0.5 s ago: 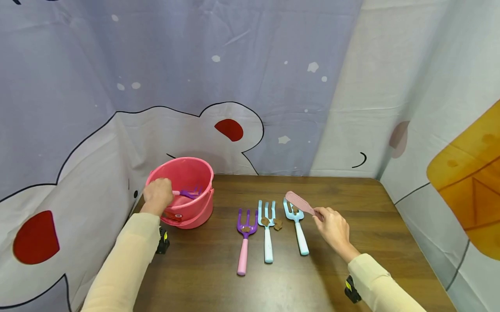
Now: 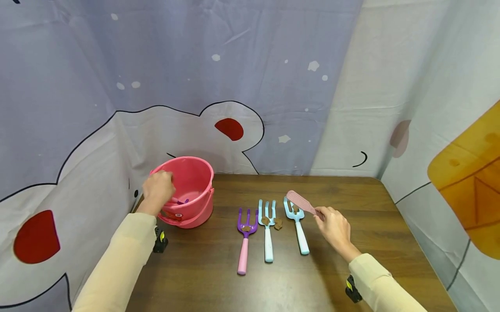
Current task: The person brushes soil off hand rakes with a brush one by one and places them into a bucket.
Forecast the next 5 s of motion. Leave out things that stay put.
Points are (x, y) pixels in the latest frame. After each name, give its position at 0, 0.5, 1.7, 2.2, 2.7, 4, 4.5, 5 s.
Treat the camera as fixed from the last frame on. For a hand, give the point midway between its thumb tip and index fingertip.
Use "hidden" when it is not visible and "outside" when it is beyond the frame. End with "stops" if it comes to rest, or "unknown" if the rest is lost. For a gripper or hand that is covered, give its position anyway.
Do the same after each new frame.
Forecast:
purple hand rake with pink handle: (245, 240) (245, 240) (245, 240) (245, 240) (245, 240) (246, 240) (239, 238) (234, 236)
left hand: (173, 183) (191, 178) (230, 192) (241, 205) (245, 218) (247, 247) (238, 245) (229, 243)

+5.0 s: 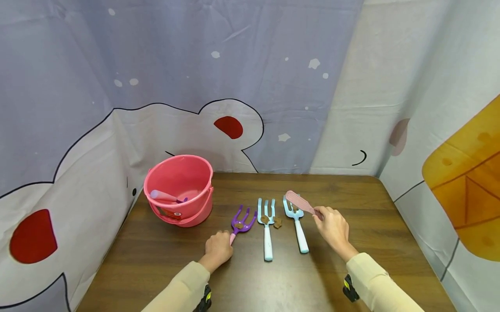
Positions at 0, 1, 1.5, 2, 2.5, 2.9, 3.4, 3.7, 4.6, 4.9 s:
purple hand rake with pink handle: (234, 235) (230, 223) (235, 216) (245, 214) (253, 214) stops
pink brush: (304, 204) (301, 203) (297, 202) (282, 202) (271, 208) (272, 209) (276, 210) (278, 209) (275, 211) (276, 213)
left hand: (228, 242) (223, 229) (227, 223) (236, 220) (243, 220) stops
right hand: (313, 212) (311, 211) (306, 209) (292, 209) (281, 213) (283, 215) (287, 215) stops

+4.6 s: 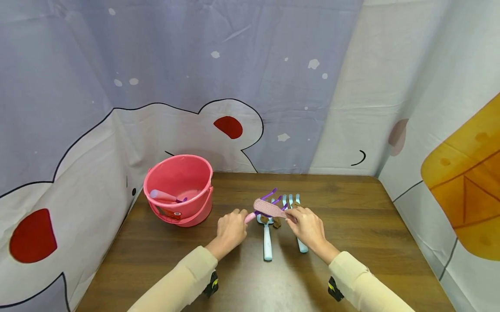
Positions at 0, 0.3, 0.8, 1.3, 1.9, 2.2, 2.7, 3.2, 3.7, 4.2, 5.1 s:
pink brush: (274, 211) (275, 213) (278, 212) (280, 211) (287, 208) (291, 203) (269, 212) (278, 211) (287, 207) (293, 201) (274, 208)
right hand: (286, 215) (286, 217) (290, 216) (291, 214) (298, 213) (300, 209) (282, 216) (289, 215) (298, 211) (304, 206) (284, 214)

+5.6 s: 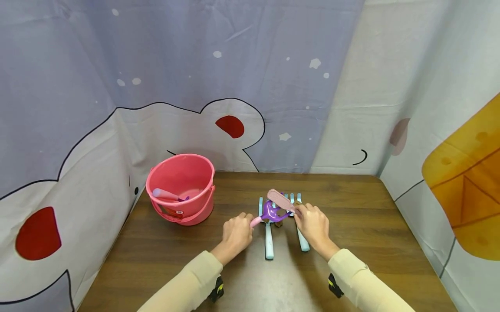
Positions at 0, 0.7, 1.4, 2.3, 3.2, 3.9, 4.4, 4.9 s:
pink brush: (285, 203) (297, 197) (287, 199) (275, 210) (286, 205) (300, 195) (307, 193) (307, 192)
right hand: (294, 211) (306, 205) (297, 208) (285, 217) (295, 212) (310, 204) (317, 202) (316, 202)

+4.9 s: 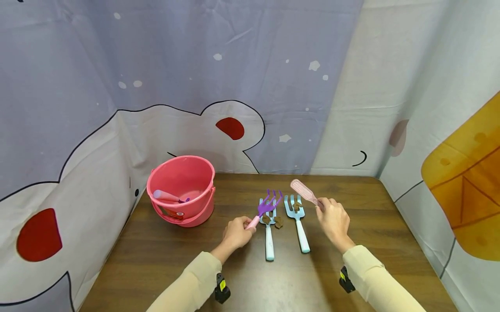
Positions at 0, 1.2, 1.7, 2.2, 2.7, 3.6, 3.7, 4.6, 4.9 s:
purple hand rake with pink handle: (258, 218) (260, 215) (263, 214) (265, 215) stops
pink brush: (307, 193) (282, 201) (276, 205) (279, 204) (287, 198) (300, 193) (299, 194) (284, 206) (287, 204)
left hand: (254, 224) (260, 220) (263, 220) (264, 221) (265, 224) stops
right hand: (316, 203) (293, 207) (286, 211) (288, 210) (295, 207) (306, 204) (306, 204) (291, 213) (294, 211)

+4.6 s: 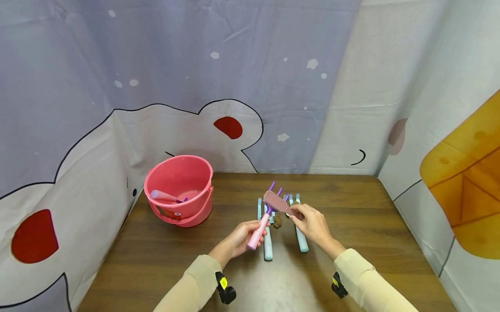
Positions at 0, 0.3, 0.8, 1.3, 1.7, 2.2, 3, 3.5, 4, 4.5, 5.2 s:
purple hand rake with pink handle: (266, 216) (266, 217) (268, 218) (266, 220) (263, 218) (256, 211) (246, 196) (235, 184) (212, 174) (193, 170) (173, 176)
pink brush: (282, 205) (285, 203) (291, 198) (295, 194) (298, 193) (300, 196) (300, 199) stops
left hand: (265, 223) (266, 225) (266, 226) (263, 227) (259, 225) (252, 218) (239, 199) (227, 187) (204, 179) (184, 175) (163, 182)
right hand: (289, 212) (292, 210) (298, 207) (301, 204) (305, 204) (308, 206) stops

